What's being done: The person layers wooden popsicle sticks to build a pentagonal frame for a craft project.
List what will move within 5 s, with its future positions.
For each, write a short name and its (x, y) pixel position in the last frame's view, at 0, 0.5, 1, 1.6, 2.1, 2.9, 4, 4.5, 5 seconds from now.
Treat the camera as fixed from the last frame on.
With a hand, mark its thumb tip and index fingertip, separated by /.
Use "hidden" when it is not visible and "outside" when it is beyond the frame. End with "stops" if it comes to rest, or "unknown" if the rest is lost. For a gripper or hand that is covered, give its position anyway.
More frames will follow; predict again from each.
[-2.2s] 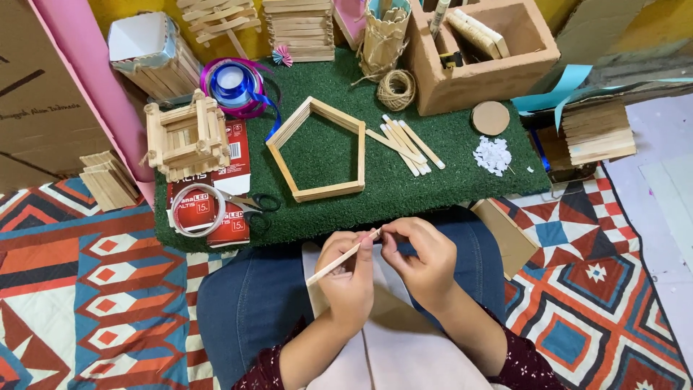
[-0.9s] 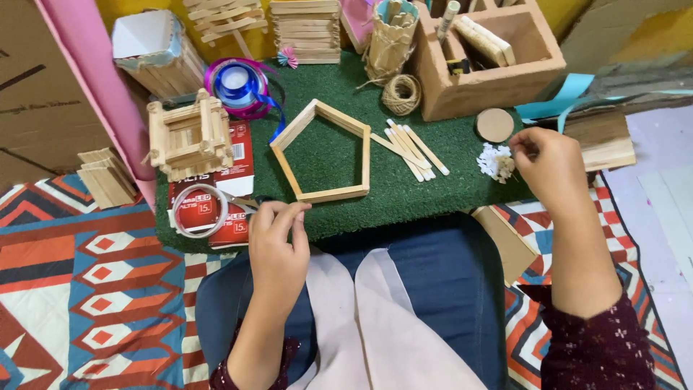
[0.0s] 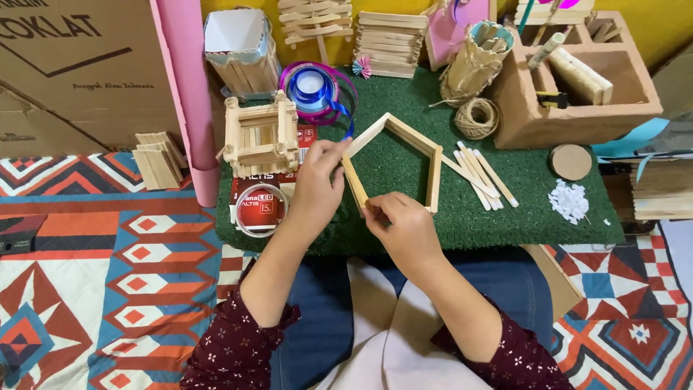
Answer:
pale wooden popsicle stick: (467, 174) (467, 174) (467, 174) (467, 174) (467, 174) (467, 174) (465, 192) (449, 279) (453, 294)
left hand: (337, 167)/(351, 141) (334, 160)/(338, 137) (337, 159)/(340, 140) (340, 157)/(341, 143) (341, 157)/(342, 145) (353, 171)/(349, 158) (429, 227)/(420, 193) (447, 275)/(449, 265) (447, 301)/(455, 283)
right hand: (367, 211)/(370, 205) (367, 209)/(368, 203) (364, 211)/(367, 203) (364, 218)/(367, 204) (369, 220)/(367, 205) (370, 225)/(364, 208) (482, 218)/(477, 219) (467, 264)/(461, 248) (458, 290)/(461, 272)

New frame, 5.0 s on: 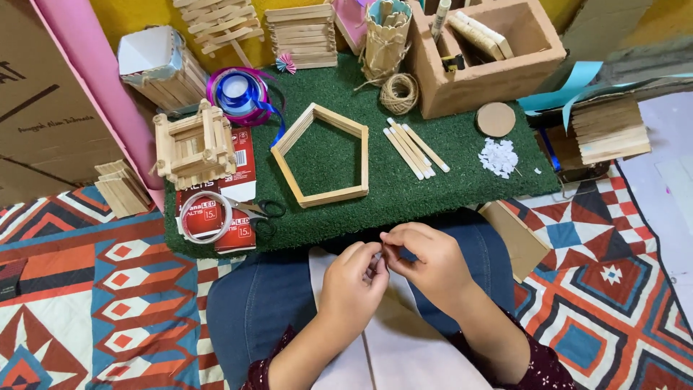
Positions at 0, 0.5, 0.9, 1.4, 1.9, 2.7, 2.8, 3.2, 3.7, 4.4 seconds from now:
pale wooden popsicle stick: (382, 260) (382, 276) (379, 278) (377, 278) (382, 275) (385, 269) (384, 269) (384, 282) (384, 273) (380, 277)
left hand: (380, 268)/(383, 249) (383, 268)/(385, 257) (381, 269)/(385, 257) (379, 270)/(381, 258) (380, 269)/(383, 252) (383, 275)/(388, 260) (383, 276)/(389, 260) (383, 272)/(388, 261) (385, 275)/(389, 263) (382, 270)/(383, 262)
right hand: (386, 255)/(384, 238) (389, 259)/(385, 240) (386, 256)/(384, 242) (386, 255)/(382, 236) (388, 255)/(387, 239) (387, 261)/(388, 248) (388, 261)/(388, 249) (400, 257)/(398, 250) (394, 262)/(391, 245) (393, 254)/(392, 240)

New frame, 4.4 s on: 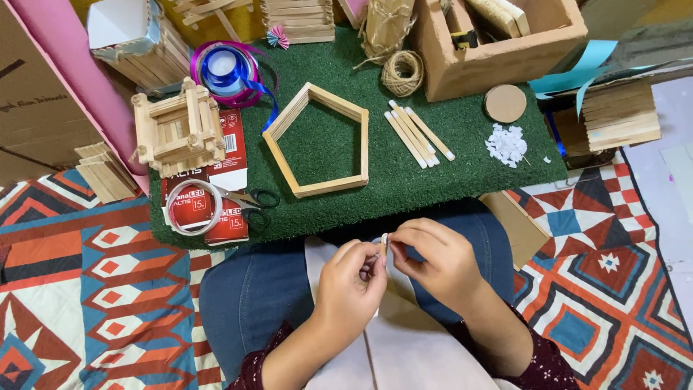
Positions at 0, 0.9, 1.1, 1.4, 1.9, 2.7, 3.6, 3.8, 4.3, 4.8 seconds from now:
pale wooden popsicle stick: (381, 273) (386, 280) (384, 281) (383, 283) (381, 284) (371, 253) (343, 217) (334, 230) (337, 245) (342, 257)
left hand: (382, 264)/(384, 256) (388, 270)/(390, 260) (386, 269)/(388, 261) (384, 268)/(386, 262) (382, 268)/(384, 261) (363, 243)/(361, 233) (363, 231)/(356, 221) (366, 233)/(362, 227) (366, 241)/(364, 237) (368, 247)/(365, 251)
right hand: (394, 248)/(394, 234) (393, 251)/(397, 242) (392, 254)/(396, 243) (391, 252)/(393, 240) (393, 248)/(391, 235) (527, 142)/(528, 140) (390, 229)/(384, 227) (385, 231)/(378, 226) (377, 240)/(380, 226) (377, 245)/(381, 235)

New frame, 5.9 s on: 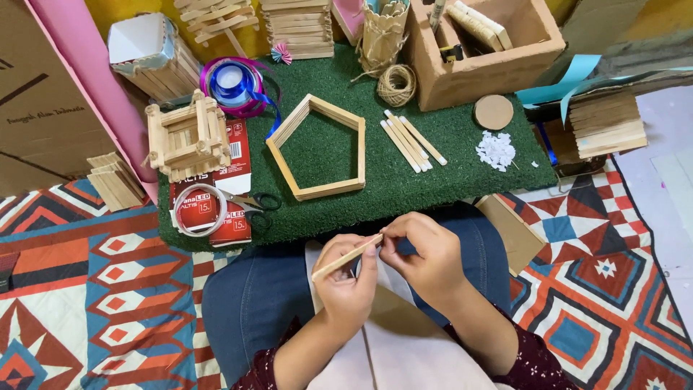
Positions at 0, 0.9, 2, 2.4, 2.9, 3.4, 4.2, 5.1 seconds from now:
pale wooden popsicle stick: (348, 257) (362, 274) (341, 237) (358, 232) (328, 216) (330, 183) stops
left hand: (374, 248)/(370, 248) (384, 256)/(376, 263) (351, 252)/(353, 247) (349, 237)/(355, 221) (311, 212)/(321, 200) (294, 185)/(295, 177) stops
right hand: (383, 243)/(390, 234) (383, 242)/(391, 232) (523, 142)/(523, 140) (411, 226)/(404, 210) (366, 214)/(359, 206) (363, 180)/(361, 175) stops

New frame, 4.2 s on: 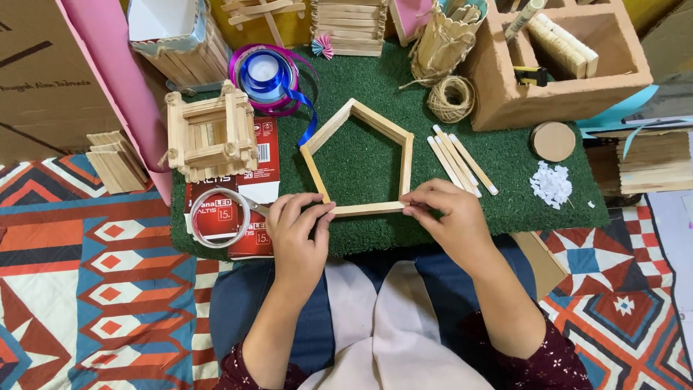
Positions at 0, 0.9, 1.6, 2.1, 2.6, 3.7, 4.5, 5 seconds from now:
yellowish wooden popsicle stick: (473, 164) (473, 164) (473, 164) (473, 164) (473, 164) (487, 160) (400, 232) (402, 260)
pale white-tipped popsicle stick: hidden hidden hidden hidden hidden hidden (418, 227) (443, 184)
left hand: (332, 210)/(336, 207) (325, 211)/(336, 202) (333, 212)/(337, 208) (342, 227)/(348, 203) (353, 237)/(364, 207) (400, 278)/(394, 240) (405, 234)/(406, 236) (404, 259)/(402, 241)
right hand: (407, 209)/(401, 199) (408, 208)/(405, 201) (403, 216)/(401, 198) (404, 224)/(391, 206) (408, 228)/(390, 205) (507, 181)/(509, 173) (427, 250)/(428, 235) (453, 199)/(456, 198)

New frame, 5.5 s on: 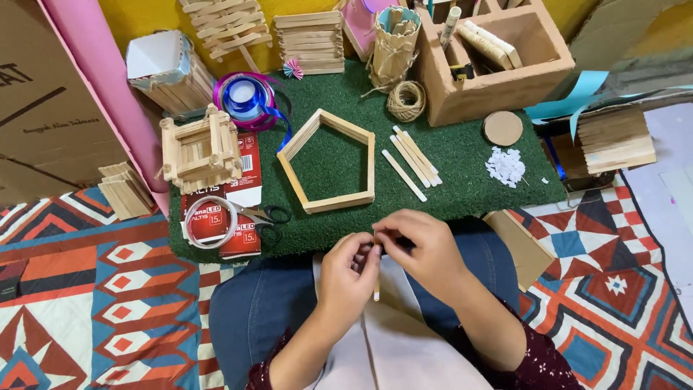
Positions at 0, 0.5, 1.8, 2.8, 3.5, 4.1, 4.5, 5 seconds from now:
yellowish wooden popsicle stick: (377, 268) (380, 272) (380, 297) (395, 276) (371, 281) (358, 251) (342, 259) (340, 271)
left hand: (377, 254)/(379, 245) (379, 272)/(381, 258) (382, 281)/(384, 272) (391, 295)/(396, 270) (369, 280)/(370, 255) (355, 254)/(344, 233) (374, 265)/(374, 259) (377, 266)/(374, 258)
right hand: (382, 240)/(378, 229) (385, 267)/(386, 251) (388, 272)/(386, 258) (396, 273)/(400, 259) (509, 159)/(514, 160) (394, 281)/(389, 266) (390, 267)/(390, 257) (385, 262)/(388, 252)

